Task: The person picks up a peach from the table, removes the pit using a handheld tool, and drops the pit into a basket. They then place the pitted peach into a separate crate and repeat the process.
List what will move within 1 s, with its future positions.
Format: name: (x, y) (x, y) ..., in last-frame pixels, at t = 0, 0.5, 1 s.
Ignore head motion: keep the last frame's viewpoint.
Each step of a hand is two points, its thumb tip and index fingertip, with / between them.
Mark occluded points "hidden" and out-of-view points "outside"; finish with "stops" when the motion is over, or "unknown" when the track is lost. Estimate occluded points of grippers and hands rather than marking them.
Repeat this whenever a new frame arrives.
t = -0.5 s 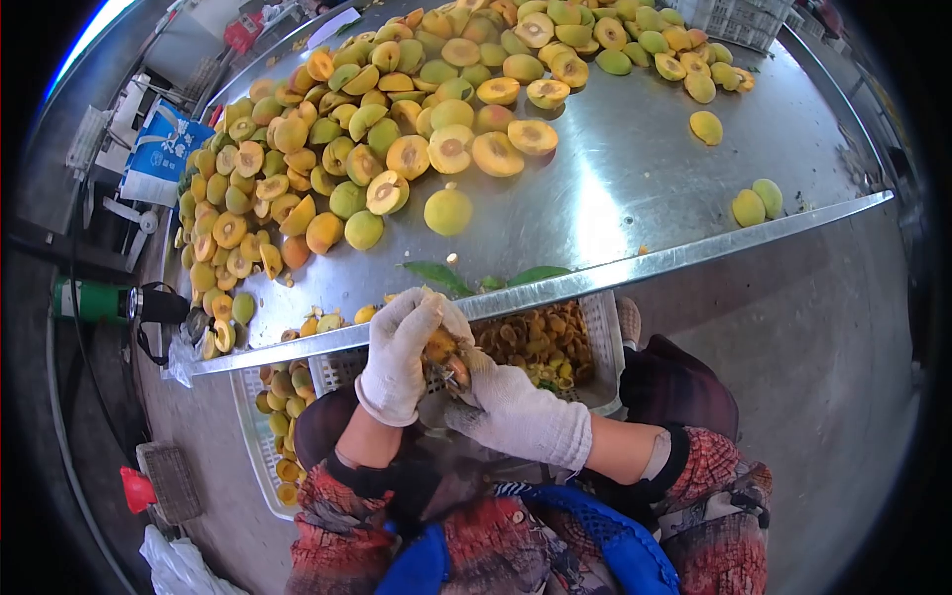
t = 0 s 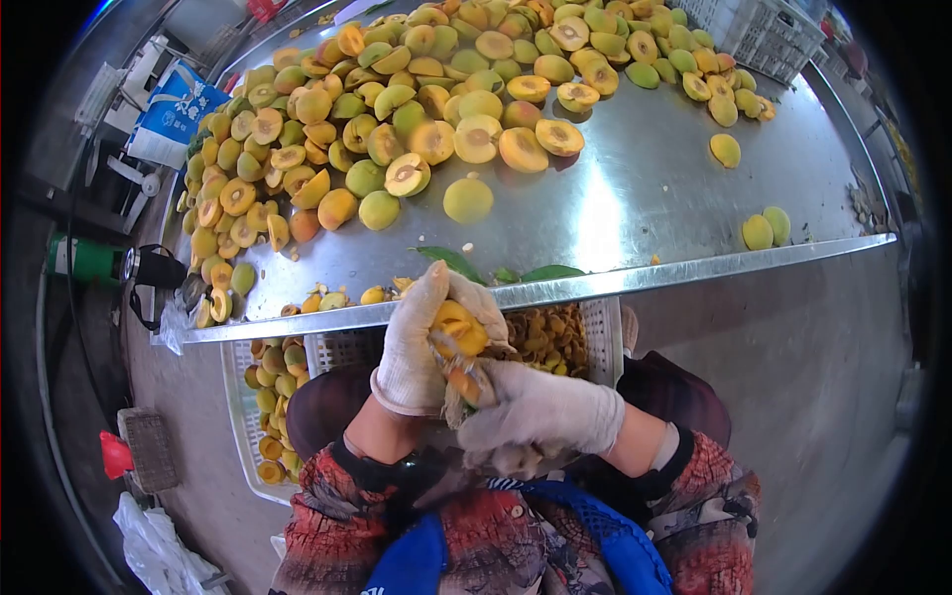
handheld pitting tool: (463, 382) (480, 347) (563, 239)
left hand: (433, 266)/(469, 307) (434, 308)/(445, 315) (242, 350)/(227, 345)
right hand: (462, 436)/(460, 424) (493, 372)/(500, 356) (557, 267)/(571, 240)

